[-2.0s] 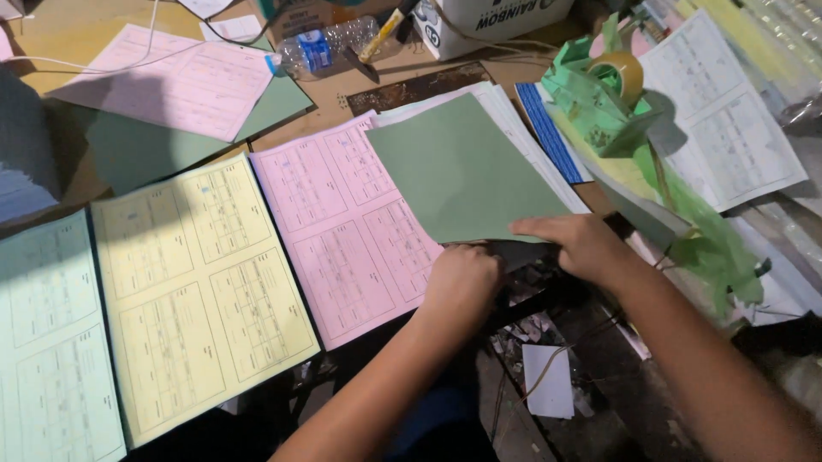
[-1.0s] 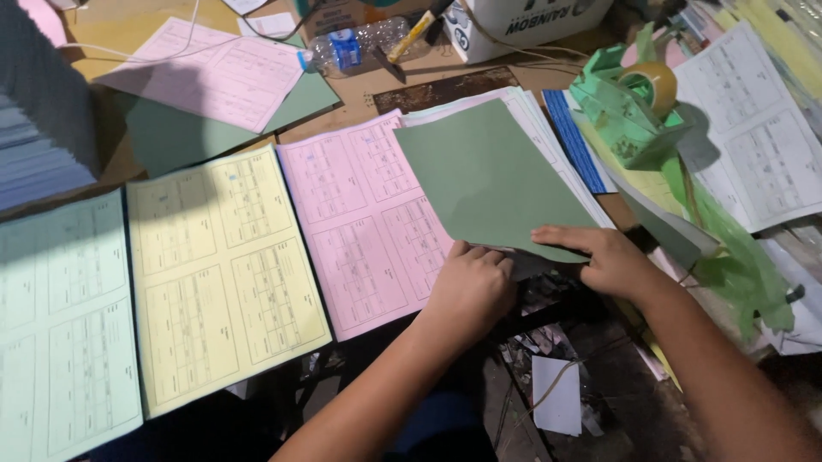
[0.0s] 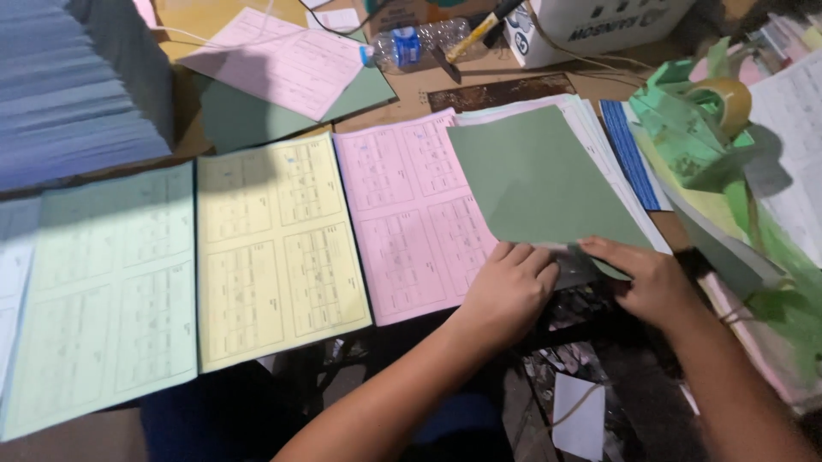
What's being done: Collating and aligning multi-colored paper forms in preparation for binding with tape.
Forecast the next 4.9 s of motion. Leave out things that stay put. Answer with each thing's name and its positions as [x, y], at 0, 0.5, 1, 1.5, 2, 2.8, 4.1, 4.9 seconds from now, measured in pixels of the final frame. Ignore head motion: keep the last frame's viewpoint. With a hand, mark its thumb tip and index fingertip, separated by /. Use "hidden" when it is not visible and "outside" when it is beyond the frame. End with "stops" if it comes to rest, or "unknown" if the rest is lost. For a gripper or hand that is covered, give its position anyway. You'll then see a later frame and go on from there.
bundle of collated forms with green cover: [546, 184] [445, 155] [423, 209] [286, 135] [253, 244] [221, 259] [27, 304] outside
left hand: [547, 278]/[541, 279] [427, 322]/[407, 305] [418, 305]/[417, 302] [286, 348]/[252, 346] [246, 350]/[246, 351] [213, 337]/[208, 358] outside outside
right hand: [606, 278]/[585, 246] [522, 231]/[488, 212] [495, 301]/[456, 265] [347, 220]/[362, 195] [311, 326]/[291, 303] [276, 339]/[286, 308] [128, 358]/[123, 337] outside

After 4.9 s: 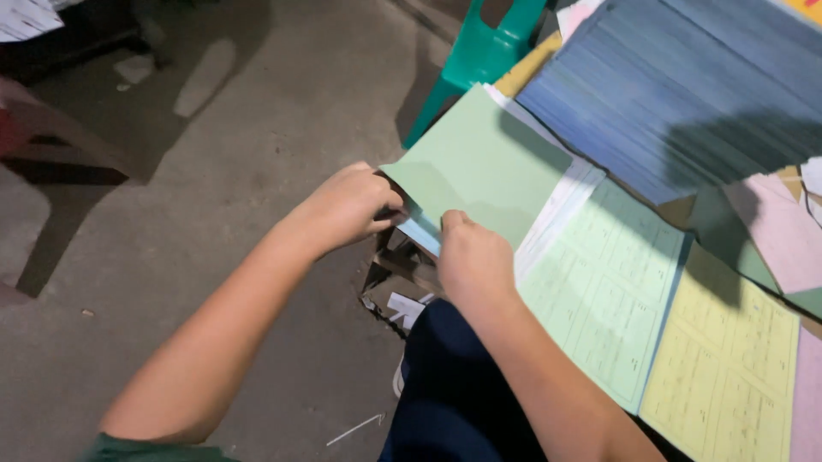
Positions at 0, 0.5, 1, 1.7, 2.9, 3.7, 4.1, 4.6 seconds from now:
bundle of collated forms with green cover: [488, 173] [680, 190] outside outside outside outside outside [807, 349]
left hand: [393, 219]/[397, 214] [577, 300]/[604, 279] outside outside outside outside outside [640, 435]/[632, 418]
right hand: [447, 243]/[452, 238] [763, 270]/[720, 252] unknown

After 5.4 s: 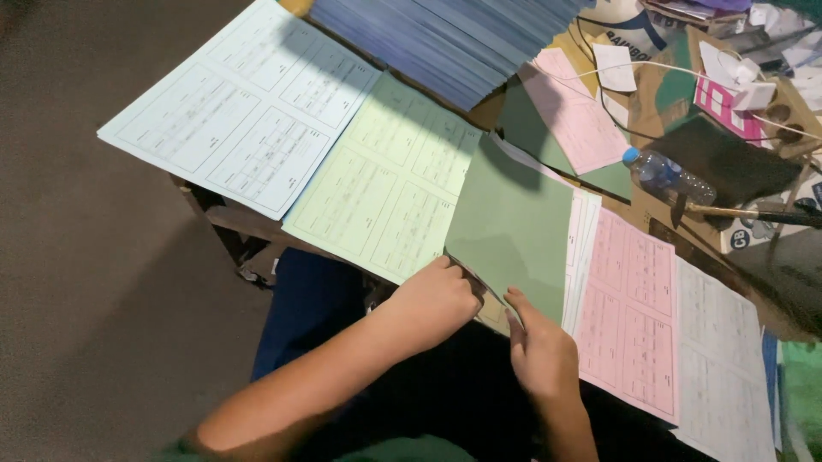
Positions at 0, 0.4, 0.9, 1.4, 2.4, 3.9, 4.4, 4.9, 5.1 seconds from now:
bundle of collated forms with green cover: [518, 228] [525, 228] [414, 127] [393, 168] [263, 81] outside [721, 351] stops
left hand: [455, 302]/[459, 311] [472, 285]/[474, 272] [333, 256]/[320, 241] [318, 243]/[300, 238] [177, 172]/[165, 138] [716, 452]/[724, 448] [670, 429]/[664, 429] [688, 436]/[686, 435] [707, 434]/[704, 435]
right hand: [511, 317]/[508, 293] [536, 308]/[535, 306] [430, 221]/[423, 210] [405, 266]/[396, 261] [259, 155]/[247, 146] outside [750, 442]/[726, 422] [755, 456]/[723, 424] [748, 454]/[725, 425]

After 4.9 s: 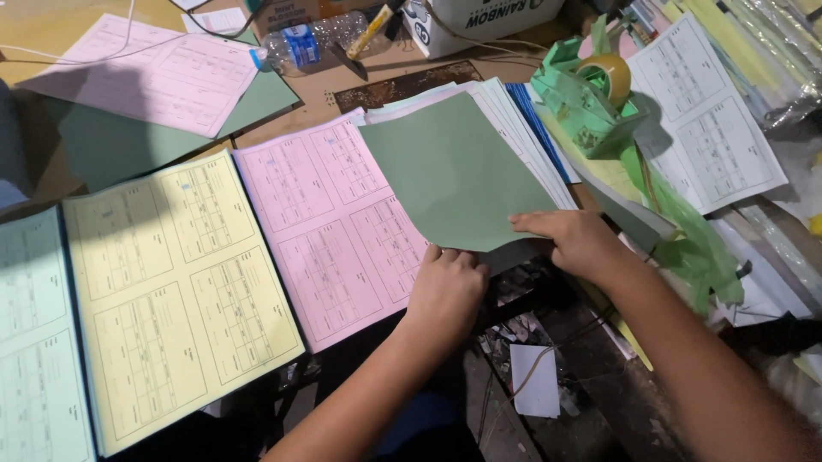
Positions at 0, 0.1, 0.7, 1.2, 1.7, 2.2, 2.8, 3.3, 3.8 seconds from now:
bundle of collated forms with green cover: [459, 169] [460, 165] [467, 167] [337, 215] [333, 224] [321, 188] [173, 278] [146, 263] outside
left hand: [479, 279]/[480, 278] [479, 271]/[478, 274] [391, 323]/[379, 310] [349, 331]/[341, 332] [337, 328]/[335, 327] [198, 392]/[171, 386] [159, 408]/[138, 450] outside outside
right hand: [548, 229]/[510, 227] [542, 233]/[511, 228] [551, 219]/[554, 203] [429, 274]/[388, 262] [416, 294]/[391, 269] [377, 237]/[403, 217] [272, 355]/[231, 341] [225, 327]/[271, 299] outside

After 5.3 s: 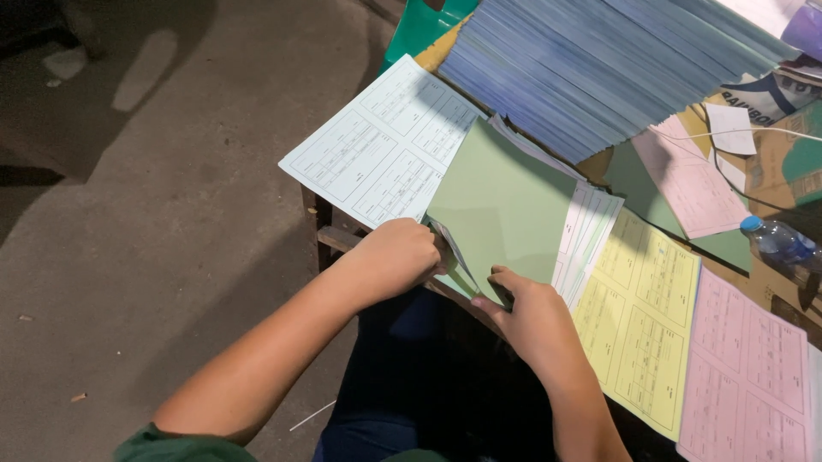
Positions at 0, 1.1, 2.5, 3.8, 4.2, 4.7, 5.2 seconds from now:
left hand: [429, 266]/[415, 266] [432, 272]/[416, 269] [436, 277]/[425, 274] [440, 278]/[426, 274] [442, 280]/[426, 276] [438, 284]/[427, 278] [436, 267]/[421, 234]
right hand: [481, 305]/[493, 282] [480, 307]/[493, 281] [481, 309]/[492, 281] [482, 313]/[491, 280] [491, 319]/[492, 281] [492, 320]/[493, 283] [479, 319]/[489, 286]

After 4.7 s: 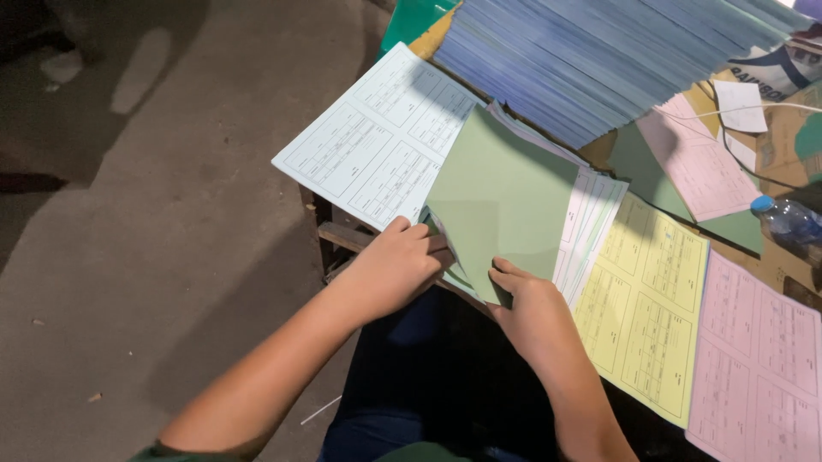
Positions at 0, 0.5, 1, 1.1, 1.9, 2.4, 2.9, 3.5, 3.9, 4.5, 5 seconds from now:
bundle of collated forms with green cover: [511, 203] [511, 208] [527, 206] [525, 204] [529, 205] [527, 203] [527, 204] [520, 214] [512, 203] [539, 81] [388, 119]
left hand: [436, 276]/[425, 271] [433, 259]/[417, 227] [421, 246]/[422, 232] [424, 250]/[423, 233] [430, 249]/[424, 229] [429, 252]/[429, 235] [430, 251]/[419, 253] [439, 232]/[443, 246] [456, 226]/[451, 253] [314, 206]/[310, 184] [299, 178]/[294, 176]
right hand: [492, 312]/[492, 273] [479, 311]/[488, 276] [498, 284]/[498, 286] [499, 290]/[498, 280] [499, 287]/[499, 275] [497, 285]/[499, 275] [497, 285]/[497, 275] [459, 295]/[490, 273] [482, 286]/[497, 271] [562, 170]/[550, 149] [370, 197]/[360, 188]

